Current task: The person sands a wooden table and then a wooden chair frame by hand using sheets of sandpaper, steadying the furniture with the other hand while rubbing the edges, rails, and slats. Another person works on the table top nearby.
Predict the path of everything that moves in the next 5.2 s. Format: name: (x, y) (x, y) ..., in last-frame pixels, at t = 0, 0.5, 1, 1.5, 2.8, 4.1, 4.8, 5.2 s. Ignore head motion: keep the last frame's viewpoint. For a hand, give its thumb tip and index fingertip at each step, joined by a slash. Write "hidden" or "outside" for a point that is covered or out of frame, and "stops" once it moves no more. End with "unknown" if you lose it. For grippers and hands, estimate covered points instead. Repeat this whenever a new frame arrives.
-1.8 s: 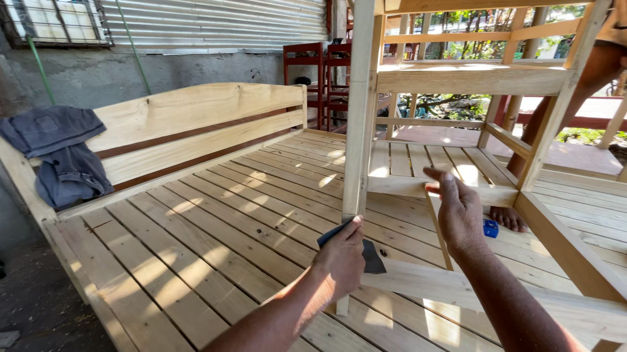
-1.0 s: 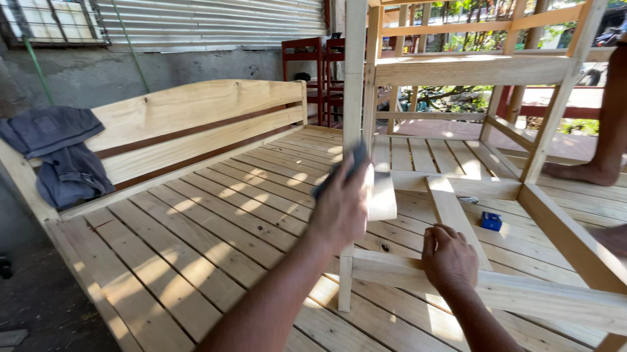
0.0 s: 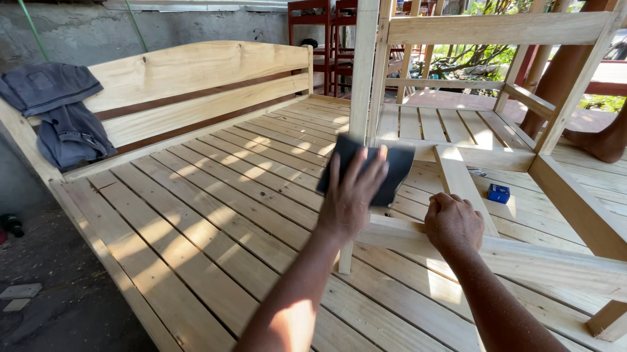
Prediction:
dark sandpaper sheet: (365, 171) (347, 204) (336, 240) (335, 237) (359, 274) (357, 275) (354, 261) (358, 261)
left hand: (365, 190)/(392, 159) (366, 197)/(344, 174) (344, 220)/(312, 219) (342, 219)/(329, 211) (368, 276)/(380, 257) (366, 294)/(362, 273) (368, 279)/(354, 270) (367, 283)/(354, 271)

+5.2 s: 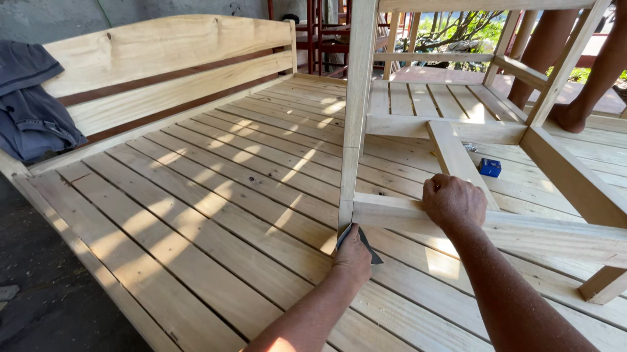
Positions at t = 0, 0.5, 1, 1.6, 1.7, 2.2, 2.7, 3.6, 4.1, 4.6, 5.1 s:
dark sandpaper sheet: (355, 243) (355, 253) (353, 254) (355, 245) (357, 243) (353, 251) (346, 254) (372, 225) (394, 206) (386, 209) (390, 211)
left hand: (365, 264)/(350, 253) (362, 271)/(349, 261) (365, 269)/(354, 254) (360, 268)/(346, 256) (368, 264)/(353, 253) (362, 265)/(349, 251) (353, 270)/(345, 253) (369, 242)/(385, 203) (425, 211)/(439, 184) (422, 209)/(433, 194) (421, 214)/(433, 184)
right hand: (429, 178)/(430, 187) (429, 176)/(430, 185) (429, 180)/(430, 188) (430, 178)/(431, 186) (430, 178)/(431, 186) (429, 176)/(431, 187) (424, 173)/(429, 181) (434, 163)/(416, 174) (509, 191)/(517, 206) (501, 195)/(510, 215) (503, 196)/(511, 221)

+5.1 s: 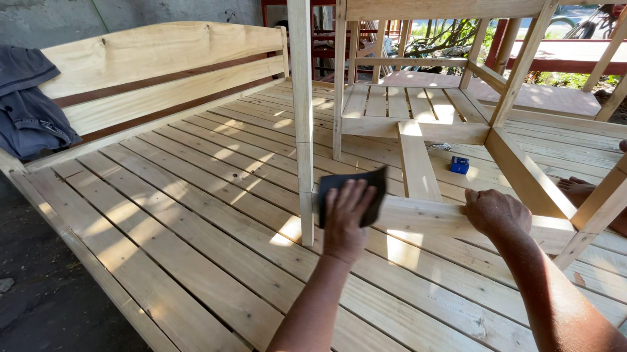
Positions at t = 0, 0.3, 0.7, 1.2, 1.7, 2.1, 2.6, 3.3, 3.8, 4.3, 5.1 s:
dark sandpaper sheet: (352, 198) (435, 208) (411, 211) (427, 214) (374, 208) (381, 206) (359, 179) (309, 162) (312, 189) (297, 192) (347, 210)
left hand: (381, 201)/(389, 172) (438, 218)/(459, 188) (420, 215)/(434, 184) (441, 216)/(463, 193) (392, 216)/(416, 193) (390, 218)/(417, 195) (366, 194)/(379, 173) (327, 168)/(332, 149) (327, 184)/(320, 164) (311, 180)/(286, 178) (350, 199)/(324, 182)
right hand: (464, 187)/(474, 211) (463, 195)/(472, 206) (473, 180)/(468, 200) (588, 163)/(525, 162) (551, 161)/(498, 176) (470, 194)/(475, 201) (454, 237)/(481, 226) (401, 222)/(434, 236) (421, 192)/(431, 219) (414, 193)/(427, 218) (411, 195)/(422, 223)

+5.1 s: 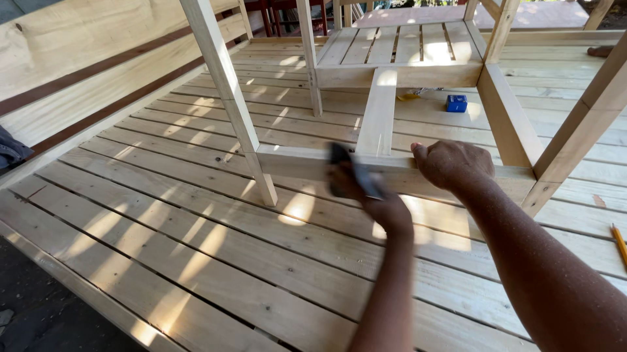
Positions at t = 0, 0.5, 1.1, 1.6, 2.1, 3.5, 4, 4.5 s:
dark sandpaper sheet: (351, 173) (341, 176) (346, 174) (343, 166) (293, 167) (240, 132) (244, 153) (245, 154)
left hand: (353, 160)/(319, 146) (337, 161)/(301, 162) (350, 163)/(316, 150) (357, 155)/(328, 133) (306, 154)/(269, 156) (249, 120)/(224, 109) (247, 132)/(216, 121) (252, 136)/(222, 114)
right hand: (414, 143)/(429, 171) (419, 146)/(433, 175) (427, 149)/(438, 171) (427, 149)/(438, 173) (426, 147)/(438, 172) (424, 143)/(433, 163) (407, 135)/(420, 116) (322, 149)/(332, 143)

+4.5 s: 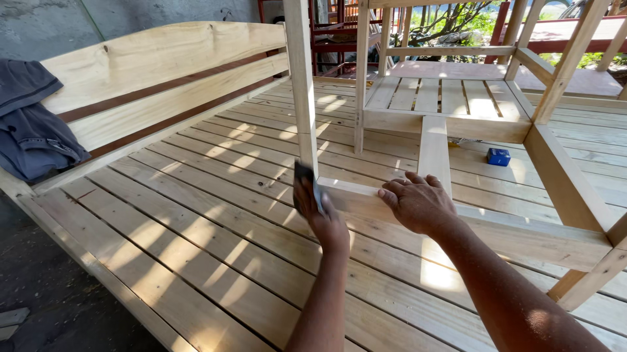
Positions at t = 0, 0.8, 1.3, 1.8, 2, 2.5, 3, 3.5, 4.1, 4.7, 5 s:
dark sandpaper sheet: (308, 187) (296, 123) (299, 131) (296, 137) (305, 198) (314, 180) (304, 165) (306, 186) (398, 209) (441, 215) (350, 194)
left hand: (317, 170)/(292, 148) (315, 121)/(286, 98) (315, 128)/(287, 108) (310, 134)/(279, 121) (309, 174)/(289, 152) (338, 173)/(326, 133) (323, 176)/(321, 150) (324, 197)/(331, 161) (421, 204)/(421, 181) (449, 219)/(468, 189) (387, 198)/(391, 169)
right hand: (375, 189)/(380, 183) (367, 201)/(382, 183) (367, 202)/(382, 185) (366, 202)/(381, 188) (367, 202)/(382, 189) (367, 202)/(382, 188) (367, 202)/(383, 187) (383, 176)/(382, 170) (527, 152)/(486, 154) (536, 160)/(496, 174) (524, 163)/(492, 181)

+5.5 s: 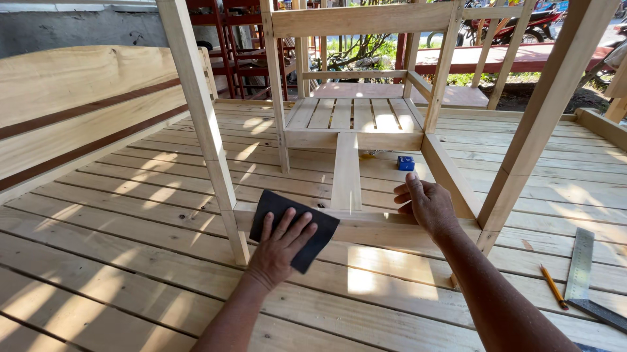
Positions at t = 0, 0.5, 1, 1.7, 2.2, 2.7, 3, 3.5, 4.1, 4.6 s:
dark sandpaper sheet: (294, 229) (292, 236) (319, 243) (296, 239) (291, 237) (301, 220) (339, 187) (335, 185) (369, 213) (278, 210)
left hand: (317, 242)/(336, 211) (304, 253)/(336, 232) (329, 267)/(363, 244) (308, 259)/(346, 238) (302, 254)/(336, 237) (323, 250)/(335, 211) (367, 190)/(363, 180) (361, 186)/(363, 176) (392, 226)/(397, 203) (313, 209)/(312, 189)
right hand: (411, 169)/(397, 191) (387, 182)/(390, 210) (389, 180)/(389, 212) (385, 181)/(390, 213) (384, 181)/(392, 214) (384, 187)/(390, 218) (393, 181)/(390, 211) (394, 181)/(391, 210) (452, 164)/(426, 168) (424, 195)/(420, 205)

